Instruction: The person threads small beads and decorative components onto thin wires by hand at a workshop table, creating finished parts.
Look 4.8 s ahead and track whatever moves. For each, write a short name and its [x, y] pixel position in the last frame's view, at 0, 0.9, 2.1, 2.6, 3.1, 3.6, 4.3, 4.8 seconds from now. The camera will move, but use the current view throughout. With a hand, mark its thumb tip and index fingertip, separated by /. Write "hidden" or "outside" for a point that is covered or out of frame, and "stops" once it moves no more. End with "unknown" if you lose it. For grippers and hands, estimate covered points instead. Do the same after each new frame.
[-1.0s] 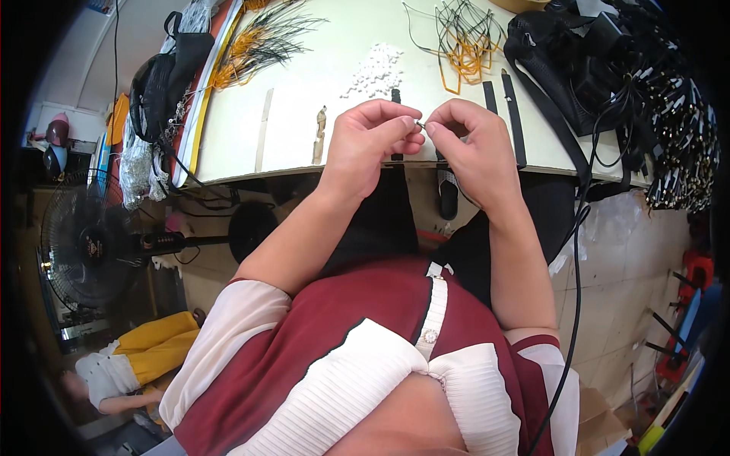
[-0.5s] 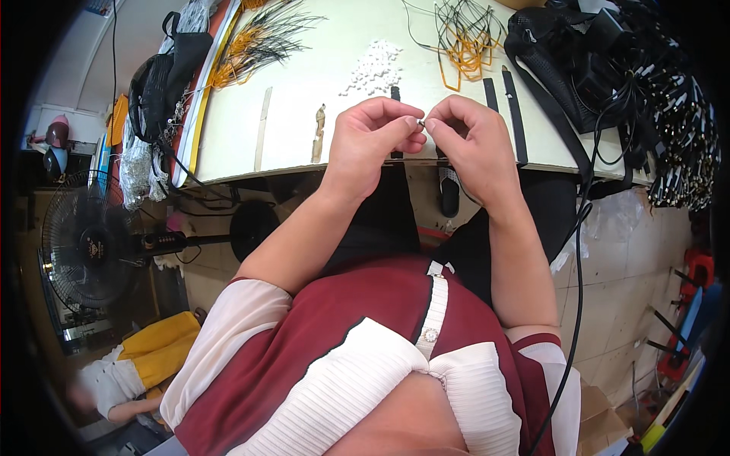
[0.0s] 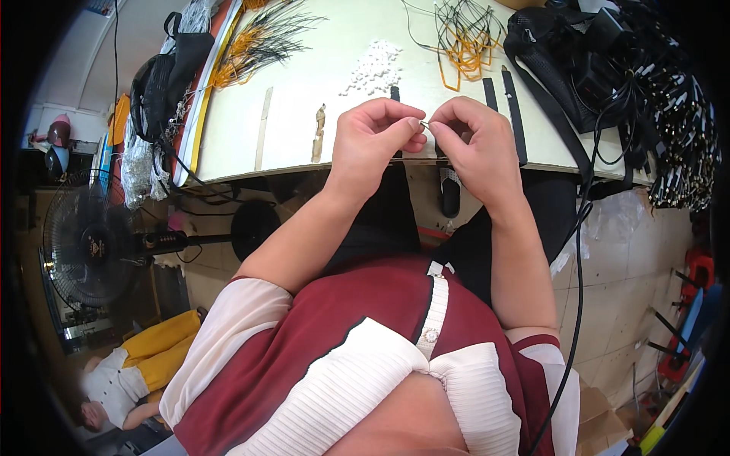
thin black and orange wire: [460, 187] [479, 54] hidden hidden hidden hidden hidden hidden
thin black and orange wire: hidden hidden [344, 59] [521, 134] [520, 135] [524, 151] [531, 159] [530, 158]
small white bead: hidden hidden hidden [339, 94] [305, 102] [380, 101] [395, 103] [396, 102]
left hand: [414, 120]/[419, 115] [237, 71]/[239, 67] [280, 77]/[276, 61] [331, 96]/[332, 91] [329, 88]/[330, 86] [373, 98]/[377, 94] [387, 101]/[392, 96] [397, 109]/[398, 105]
right hand: [436, 126]/[441, 126] [495, 42]/[496, 43] [345, 48]/[359, 57] [532, 115]/[537, 131] [421, 89]/[420, 83] [413, 100]/[414, 97] [420, 105]/[426, 107] [415, 110]/[420, 110]

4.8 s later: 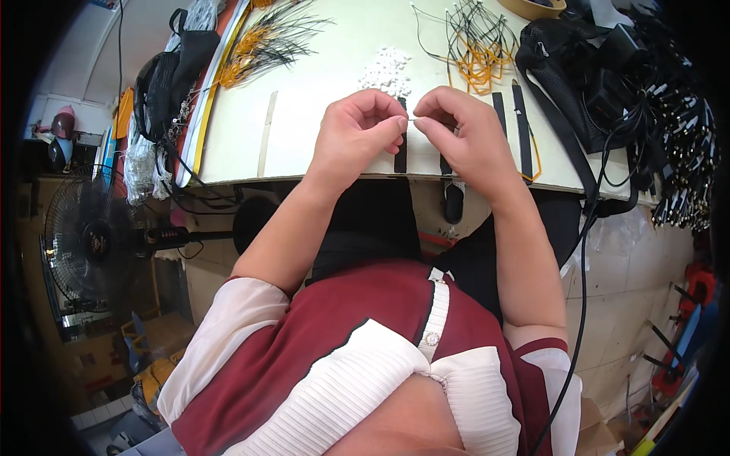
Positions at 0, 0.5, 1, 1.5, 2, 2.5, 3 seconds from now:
thin black and orange wire: [536, 178] [538, 180] [540, 183] [541, 185] [542, 186] [543, 181] [522, 204]
small white bead: [404, 114] [405, 114] [414, 119] [414, 122] [422, 122] [413, 128] hidden
left hand: [404, 121]/[405, 117] [397, 116]/[398, 106] [407, 122]/[408, 108] [407, 125]/[411, 113] [416, 120]/[419, 109] [407, 127]/[410, 119] [424, 120]/[435, 108]
right hand: [422, 123]/[427, 123] [428, 117]/[433, 121] [427, 123]/[433, 130] [429, 123]/[435, 132] [430, 118]/[433, 130] [555, 112]/[558, 104] [529, 151]/[534, 151]

